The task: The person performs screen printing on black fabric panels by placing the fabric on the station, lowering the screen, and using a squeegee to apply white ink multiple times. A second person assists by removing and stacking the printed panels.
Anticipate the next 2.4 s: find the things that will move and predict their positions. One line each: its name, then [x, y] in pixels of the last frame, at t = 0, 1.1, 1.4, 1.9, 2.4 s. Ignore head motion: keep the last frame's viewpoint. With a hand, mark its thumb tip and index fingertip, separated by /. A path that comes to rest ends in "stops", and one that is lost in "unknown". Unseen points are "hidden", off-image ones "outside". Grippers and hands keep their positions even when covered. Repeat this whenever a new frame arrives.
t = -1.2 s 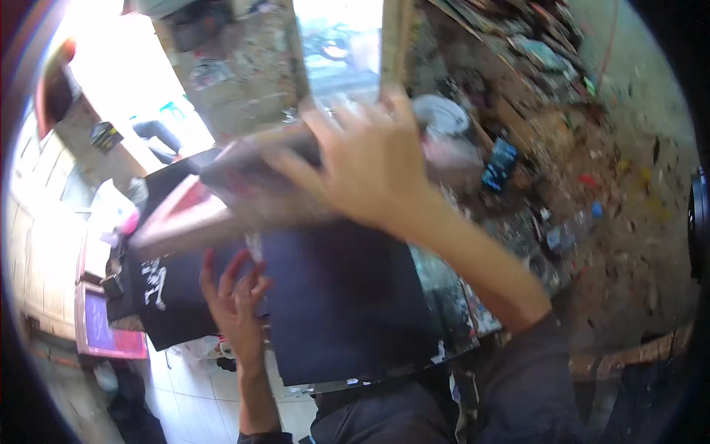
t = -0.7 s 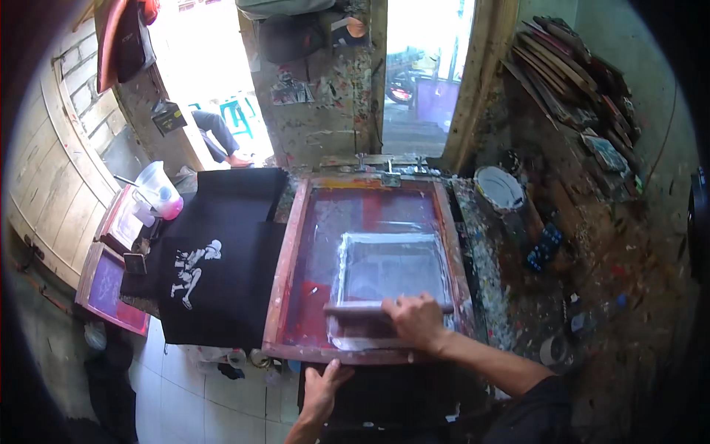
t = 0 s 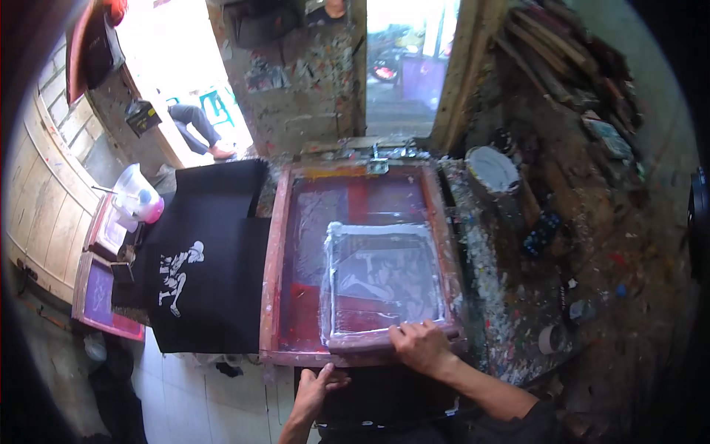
wooden screen printing frame with pink mesh: [361, 261] [343, 92] [336, 89] [348, 83] [332, 81]
wooden squeegee: [393, 340] [370, 11] outside outside outside
left hand: [330, 365]/[336, 370] [321, 237]/[315, 224] [322, 237]/[315, 222] [322, 239]/[315, 224] [316, 237]/[313, 228]
right hand: [399, 336]/[400, 333] [369, 10]/[423, 21] outside/[417, 18] outside/[420, 12] outside/[411, 4]

